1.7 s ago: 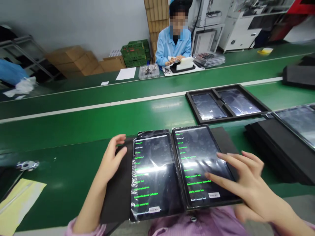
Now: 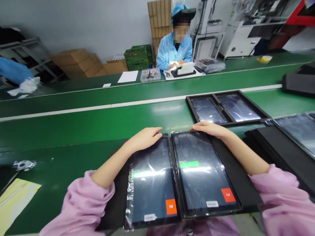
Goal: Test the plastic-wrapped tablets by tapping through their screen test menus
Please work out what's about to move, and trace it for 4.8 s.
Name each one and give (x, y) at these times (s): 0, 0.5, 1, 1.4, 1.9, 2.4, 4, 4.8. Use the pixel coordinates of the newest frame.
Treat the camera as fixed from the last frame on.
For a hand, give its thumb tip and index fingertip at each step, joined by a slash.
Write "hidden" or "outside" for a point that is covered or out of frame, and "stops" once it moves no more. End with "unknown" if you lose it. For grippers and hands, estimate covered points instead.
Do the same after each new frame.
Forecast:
black tray with two plastic-wrapped tablets: (175, 176) (173, 167) (172, 168) (173, 169) (173, 170) (173, 167) (171, 158) (175, 177)
left hand: (161, 138)/(163, 136) (165, 141)/(169, 145) (164, 139)/(170, 143) (165, 144)/(170, 138) (161, 142)/(167, 138) (156, 139)/(157, 142) unknown
right hand: (191, 129)/(190, 134) (192, 136)/(187, 136) (191, 130)/(188, 136) (194, 138)/(188, 135) (195, 124)/(189, 135) (195, 121)/(188, 135) (198, 141)/(192, 121) (211, 146)/(213, 148)

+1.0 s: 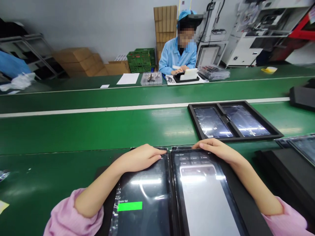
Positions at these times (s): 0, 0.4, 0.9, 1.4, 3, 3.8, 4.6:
black tray with two plastic-wrapped tablets: (172, 195) (173, 197) (173, 198) (174, 196) (170, 180) (175, 208) (176, 210)
left hand: (164, 157)/(171, 161) (164, 164)/(170, 153) (160, 160)/(167, 153) (154, 158)/(155, 160) unknown
right hand: (197, 147)/(192, 152) (200, 158)/(192, 152) (202, 140)/(193, 151) (202, 137)/(192, 151) (204, 159)/(197, 134) (220, 169)/(221, 169) (223, 170)/(222, 163)

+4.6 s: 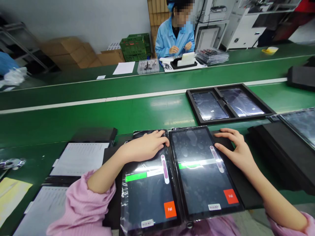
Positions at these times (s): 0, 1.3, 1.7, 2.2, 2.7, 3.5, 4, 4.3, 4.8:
left hand: (162, 145)/(166, 149) (145, 173)/(150, 138) (131, 225)/(132, 202) (129, 212)/(112, 215) (116, 193)/(112, 158) (117, 132)/(115, 130) (123, 138)/(129, 136) (127, 144)/(135, 135) (116, 132)/(118, 131)
right hand: (216, 143)/(216, 138) (241, 147)/(229, 154) (237, 145)/(226, 152) (235, 143)/(226, 149) (229, 140)/(222, 144) (218, 127)/(216, 131) (224, 126)/(228, 140) (225, 126)/(228, 140) (230, 126)/(230, 139)

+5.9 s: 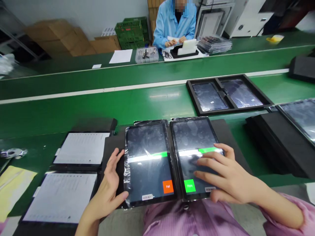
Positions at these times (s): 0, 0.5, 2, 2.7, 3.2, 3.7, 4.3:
black tray with two plastic-wrapped tablets: (175, 159) (175, 162) (175, 162) (169, 160) (212, 133) outside outside
black tray with two plastic-wrapped tablets: hidden hidden hidden hidden hidden (194, 130) (169, 153)
left hand: (127, 184)/(115, 155) (131, 187)/(123, 156) (168, 135)/(168, 129) unknown
right hand: (217, 204)/(196, 177) (277, 128)/(241, 127) (210, 127)/(214, 124) (237, 167)/(233, 158) (308, 161)/(291, 150) outside (244, 149)/(241, 138)

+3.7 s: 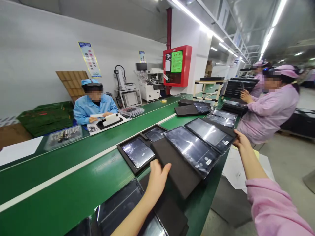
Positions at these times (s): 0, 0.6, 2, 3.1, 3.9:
black tray with two plastic-wrapped tablets: (199, 141) (184, 154) (184, 154) (184, 154) hidden
black tray with two plastic-wrapped tablets: (129, 216) outside outside outside outside
left hand: (169, 163)/(166, 161) (85, 226)/(88, 224) unknown
right hand: (232, 124)/(234, 130) (174, 202)/(167, 191) (174, 205)/(172, 196) (157, 195)/(160, 195) (160, 216)/(168, 220)

